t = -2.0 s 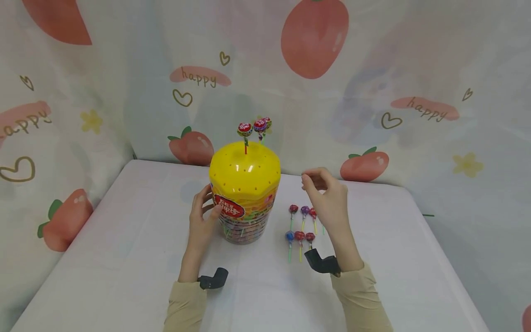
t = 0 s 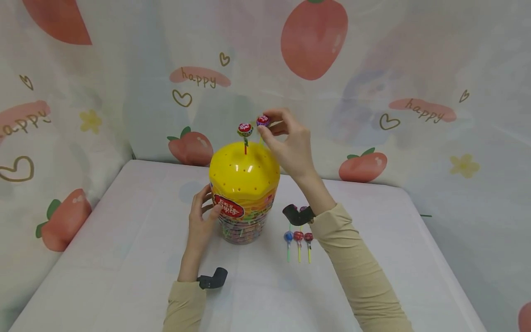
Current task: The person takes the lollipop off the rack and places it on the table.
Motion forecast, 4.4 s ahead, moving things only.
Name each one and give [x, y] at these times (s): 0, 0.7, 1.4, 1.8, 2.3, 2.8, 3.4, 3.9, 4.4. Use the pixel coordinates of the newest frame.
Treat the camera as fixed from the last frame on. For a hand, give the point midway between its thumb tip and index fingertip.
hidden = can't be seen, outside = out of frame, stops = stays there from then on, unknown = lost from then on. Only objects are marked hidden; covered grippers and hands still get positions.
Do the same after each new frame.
purple lollipop with yellow stick: [263, 123] [288, 136] [307, 173] [313, 188] [325, 207] [329, 217] [323, 231] [319, 238] [319, 239]
right hand: [271, 122] [296, 136] [315, 171] [322, 187] [333, 205] [336, 215] [329, 228] [328, 235] [327, 236]

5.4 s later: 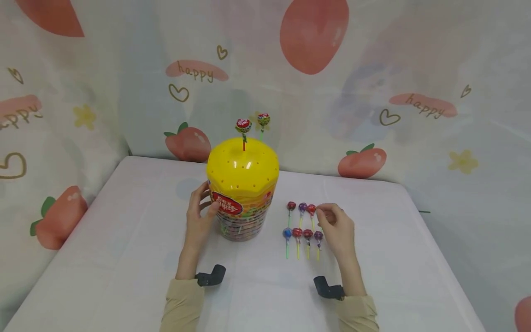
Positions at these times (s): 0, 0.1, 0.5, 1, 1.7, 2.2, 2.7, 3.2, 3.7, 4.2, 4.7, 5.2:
green lollipop with green stick: [263, 120] [263, 120] [263, 120] [263, 120] [263, 120] [264, 120] [263, 120] [264, 119] [271, 111] [286, 117] [309, 141] [325, 174]
right hand: [326, 208] [325, 202] [322, 178] [307, 149] [281, 123] [274, 119] [274, 119] [273, 119] [280, 110] [296, 115] [319, 140] [336, 173]

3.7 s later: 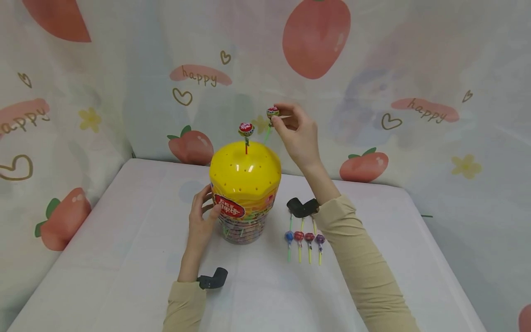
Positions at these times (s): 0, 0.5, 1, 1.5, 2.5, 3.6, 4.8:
green lollipop with green stick: [273, 114] [288, 120] [311, 145] [327, 177] [338, 213] [334, 237] [333, 242]
right hand: [283, 113] [298, 119] [321, 143] [338, 176] [348, 211] [342, 233] [346, 236]

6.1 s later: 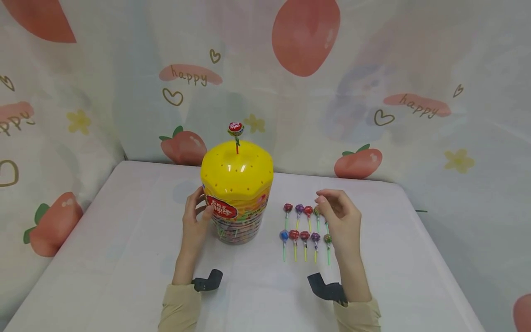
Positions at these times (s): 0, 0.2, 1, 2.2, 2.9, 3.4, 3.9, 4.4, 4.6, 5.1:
red-green lollipop with red stick: [236, 130] [236, 130] [236, 130] [240, 124] [280, 138] [309, 175] [330, 204] [344, 211] [349, 218] [345, 231]
right hand: [327, 195] [316, 182] [269, 138] [249, 125] [288, 138] [318, 174] [339, 202] [354, 210] [358, 215] [355, 227]

